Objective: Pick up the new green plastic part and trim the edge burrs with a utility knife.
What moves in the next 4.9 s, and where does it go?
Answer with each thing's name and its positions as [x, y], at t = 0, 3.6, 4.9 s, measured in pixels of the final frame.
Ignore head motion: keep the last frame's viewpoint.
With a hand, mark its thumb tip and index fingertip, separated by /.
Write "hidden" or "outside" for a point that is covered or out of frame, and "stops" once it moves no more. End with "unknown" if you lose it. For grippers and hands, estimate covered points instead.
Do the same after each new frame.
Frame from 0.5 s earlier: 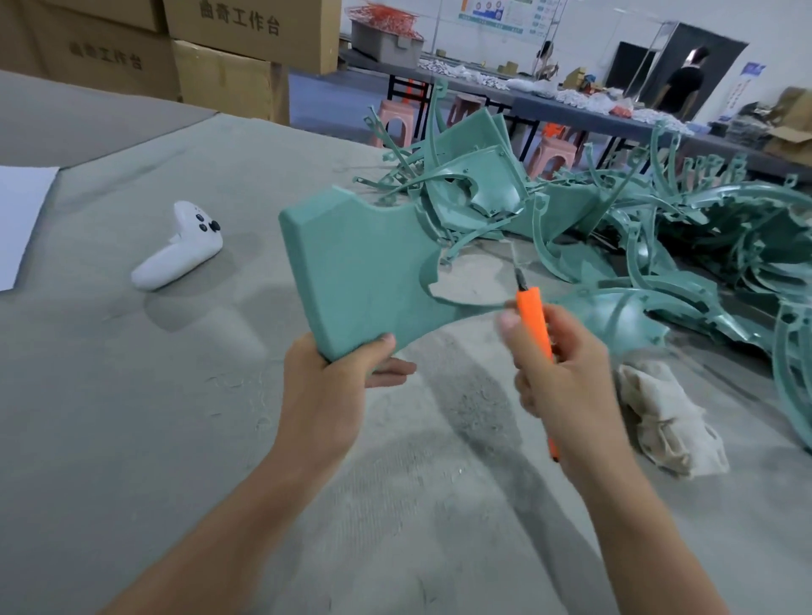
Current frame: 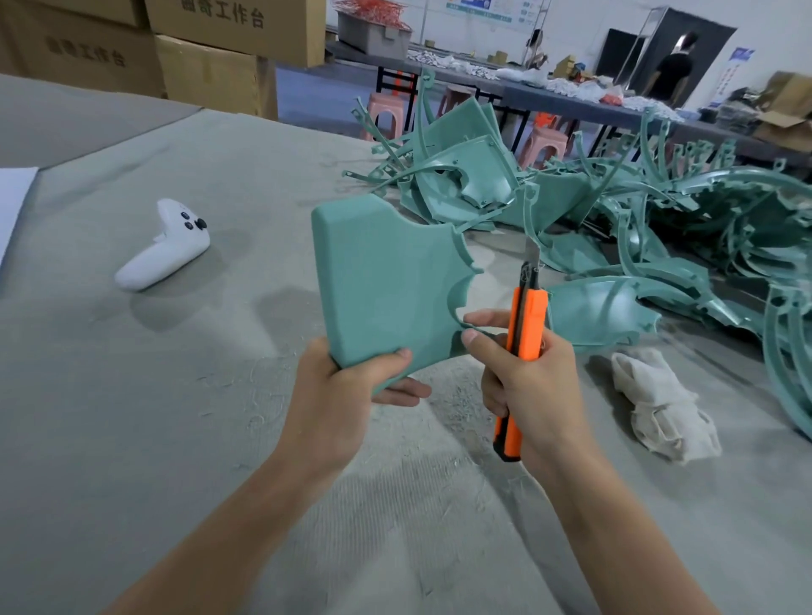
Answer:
green plastic part with curved arm: [400, 289] [370, 279] [408, 291]
orange utility knife: [523, 349] [513, 377] [510, 348]
left hand: [405, 349]/[418, 334] [380, 333]/[388, 325] [411, 359]/[418, 354]
right hand: [464, 333]/[468, 327] [501, 303]/[500, 348] [468, 330]/[465, 340]

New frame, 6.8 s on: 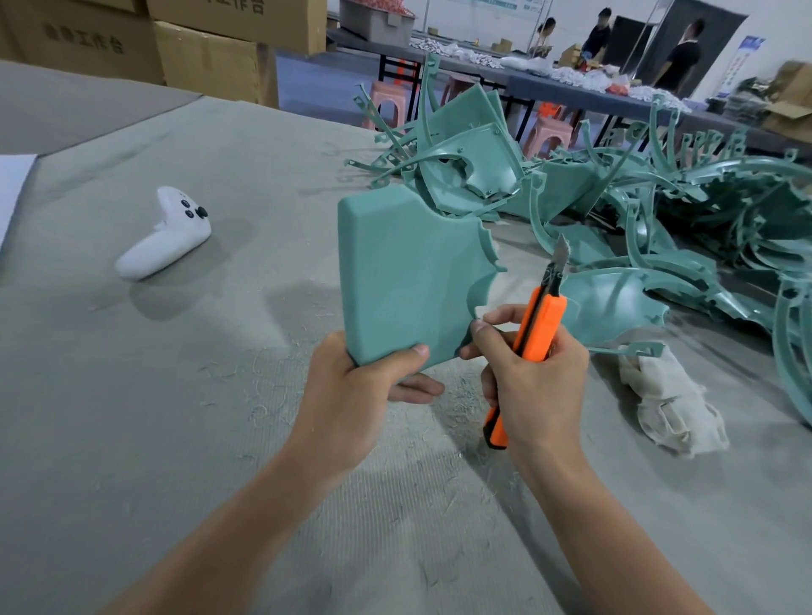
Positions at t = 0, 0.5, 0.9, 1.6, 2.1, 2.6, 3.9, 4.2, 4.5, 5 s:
green plastic part with curved arm: [416, 279] [378, 267] [378, 255] [396, 267] [409, 280] [407, 278] [442, 303] [446, 307] [442, 300] [407, 281]
orange utility knife: [530, 345] [533, 347] [504, 379] [539, 384] [542, 387] hidden [525, 365] [531, 366] [528, 363] [545, 346]
left hand: [422, 345]/[437, 326] [396, 328]/[408, 314] [386, 321]/[397, 312] [378, 335]/[395, 317] [394, 337]/[366, 344] [379, 339]/[360, 353] [406, 374]/[413, 378] [408, 378]/[409, 383] [411, 372]/[417, 377] [402, 353]/[411, 334]
right hand: [478, 322]/[487, 323] [500, 297]/[498, 311] [492, 302]/[444, 336] [495, 320]/[471, 346] [487, 327]/[465, 348] unknown

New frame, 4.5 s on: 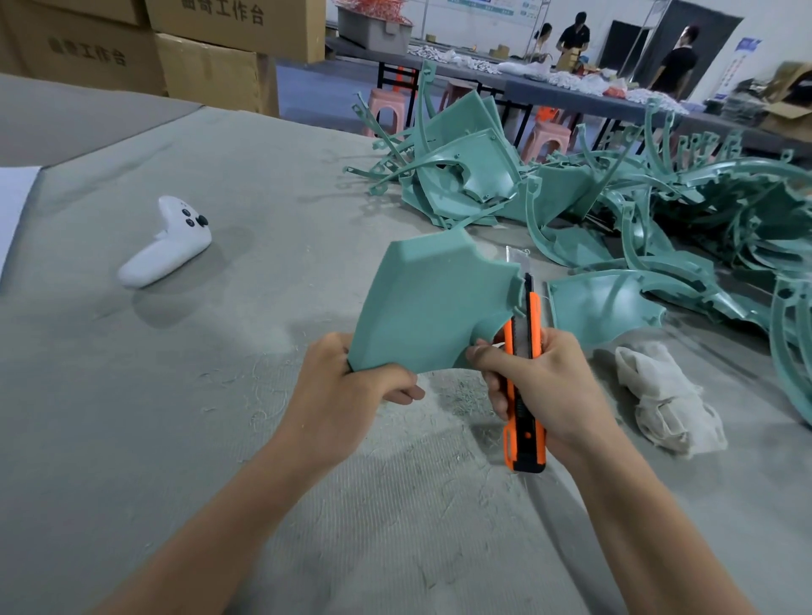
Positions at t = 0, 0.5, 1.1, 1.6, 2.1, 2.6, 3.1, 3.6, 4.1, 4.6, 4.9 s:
green plastic part with curved arm: [438, 304] [403, 285] [372, 309] [390, 320] [385, 320] [382, 292] [378, 284] [354, 283] [342, 294] stops
orange utility knife: [524, 365] [540, 348] [550, 345] [549, 340] [665, 321] [671, 323] [501, 370] [496, 359] [493, 352] [484, 366] [483, 364]
left hand: [408, 375]/[415, 380] [398, 357]/[408, 338] [355, 309]/[368, 318] [372, 327]/[391, 325] [353, 331]/[360, 333] [310, 273]/[347, 274] [425, 341]/[416, 364] [388, 307]/[409, 319] [415, 338]/[419, 355] [406, 336]/[405, 348] [406, 335]/[405, 349]
right hand: [468, 353]/[486, 362] [487, 324]/[495, 331] [554, 275]/[525, 327] [499, 303]/[515, 334] [630, 269]/[622, 283] [628, 265]/[627, 292] [438, 327]/[466, 358] [493, 297]/[450, 336] [462, 340]/[473, 370] [441, 368]/[482, 395] [439, 367]/[473, 389]

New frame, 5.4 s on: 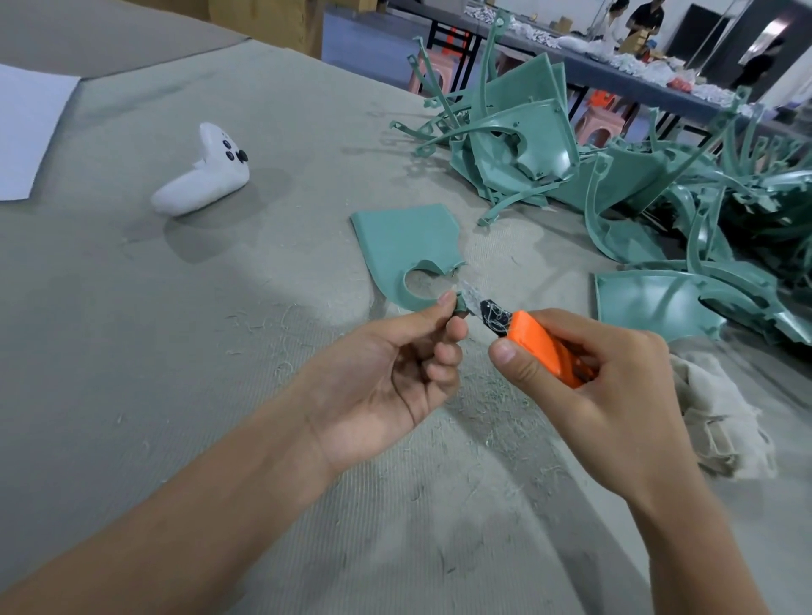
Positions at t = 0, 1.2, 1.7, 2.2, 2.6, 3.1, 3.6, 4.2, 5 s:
green plastic part with curved arm: [402, 249] [474, 191] [487, 105] [355, 93] [366, 106] [424, 126] [459, 128] [440, 207] [508, 222]
orange utility knife: [543, 349] [600, 359] [618, 354] [577, 349] [550, 351] [627, 356] [597, 359] [569, 364] [566, 365]
left hand: [464, 306]/[458, 319] [514, 359]/[528, 376] [511, 359]/[526, 372] [470, 297]/[496, 318] [479, 302]/[499, 327] [509, 330]/[523, 362] [503, 344]/[528, 350] [481, 337]/[496, 351] [497, 407]/[468, 424]
right hand: [494, 341]/[516, 371] [521, 366]/[525, 354] [571, 309]/[569, 351] [546, 330]/[539, 378] [500, 333]/[555, 385] [639, 275]/[581, 344] [531, 346]/[518, 338] [491, 335]/[500, 347] [510, 314]/[498, 316]

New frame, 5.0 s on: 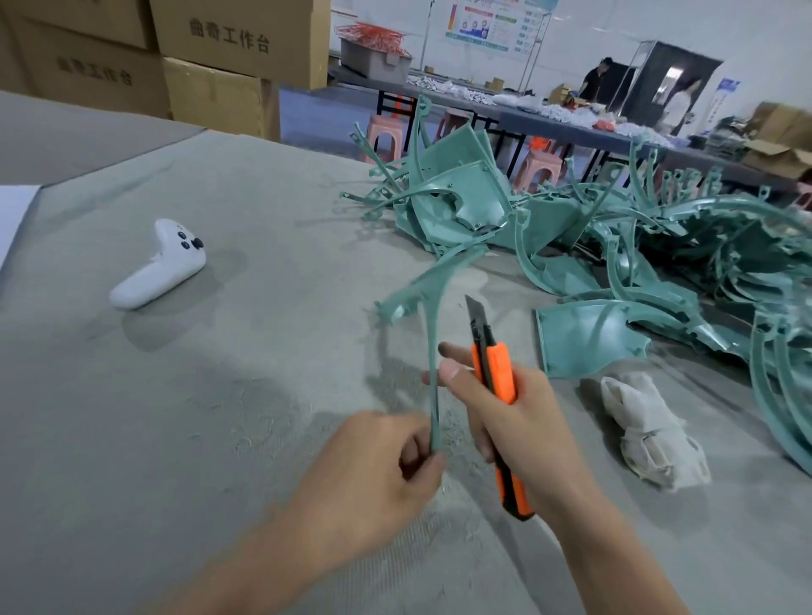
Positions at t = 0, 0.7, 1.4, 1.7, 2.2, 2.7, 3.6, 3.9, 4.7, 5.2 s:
green plastic part with curved arm: [431, 285] [492, 271] [498, 301] [510, 330] [506, 316] [507, 319] [494, 311] [496, 315] [501, 315] [493, 326]
orange utility knife: [499, 406] [519, 396] [516, 394] [476, 386] [506, 367] [514, 369] [509, 365] [552, 352] [540, 356] [539, 400]
left hand: [445, 453]/[417, 474] [451, 412]/[463, 432] [445, 411]/[460, 443] [407, 379]/[407, 420] [396, 370]/[390, 412] [393, 370]/[387, 402] [384, 368]/[376, 407] [387, 375]/[376, 417] [396, 377]/[385, 417] [436, 438]/[423, 474]
right hand: [443, 366]/[437, 367] [470, 360]/[457, 325] [455, 360]/[460, 361] [444, 368]/[472, 412] [470, 353]/[515, 400] [473, 351]/[529, 406] [472, 346]/[517, 399] [536, 325]/[538, 379] [510, 328]/[541, 393] [519, 316]/[488, 373]

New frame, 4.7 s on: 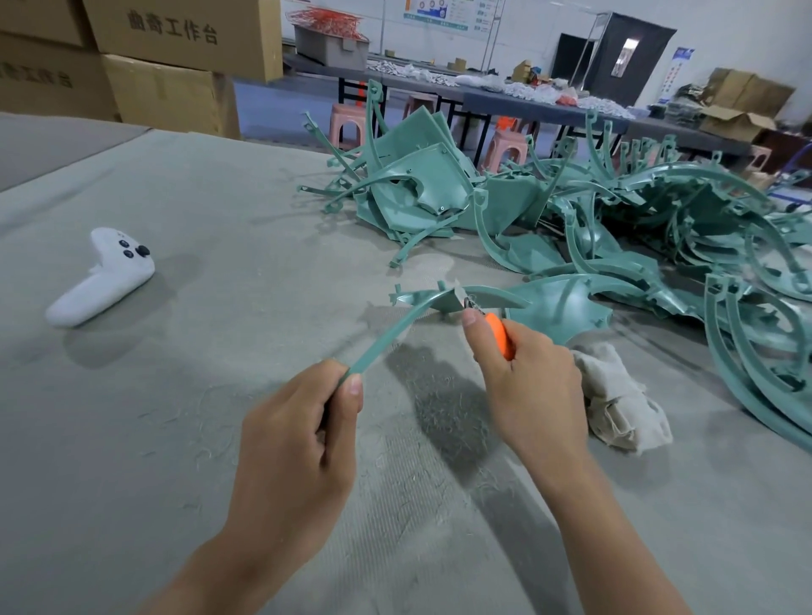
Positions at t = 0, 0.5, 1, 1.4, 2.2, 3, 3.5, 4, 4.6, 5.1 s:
green plastic part with curved arm: [450, 299] [446, 311] [351, 338] [348, 340] [333, 319] [348, 341] [344, 335] [351, 338] stops
orange utility knife: [497, 336] [499, 380] [402, 386] [435, 365] [415, 378] [456, 347] [416, 379] [461, 353] [429, 367] [440, 355]
left hand: [347, 372]/[341, 414] [393, 430]/[385, 467] [369, 381]/[389, 401] [364, 362]/[370, 406] [341, 348]/[345, 409] [348, 358]/[351, 420] [342, 356]/[346, 416] [348, 363]/[353, 422] [342, 357]/[346, 414] [343, 364]/[344, 422]
right hand: [464, 311]/[502, 373] [470, 298]/[450, 359] [342, 397]/[376, 417] [394, 349]/[438, 396] [376, 364]/[429, 409] [422, 325]/[465, 382] [380, 365]/[437, 408] [426, 329]/[468, 385] [391, 353]/[444, 398] [404, 339]/[449, 391]

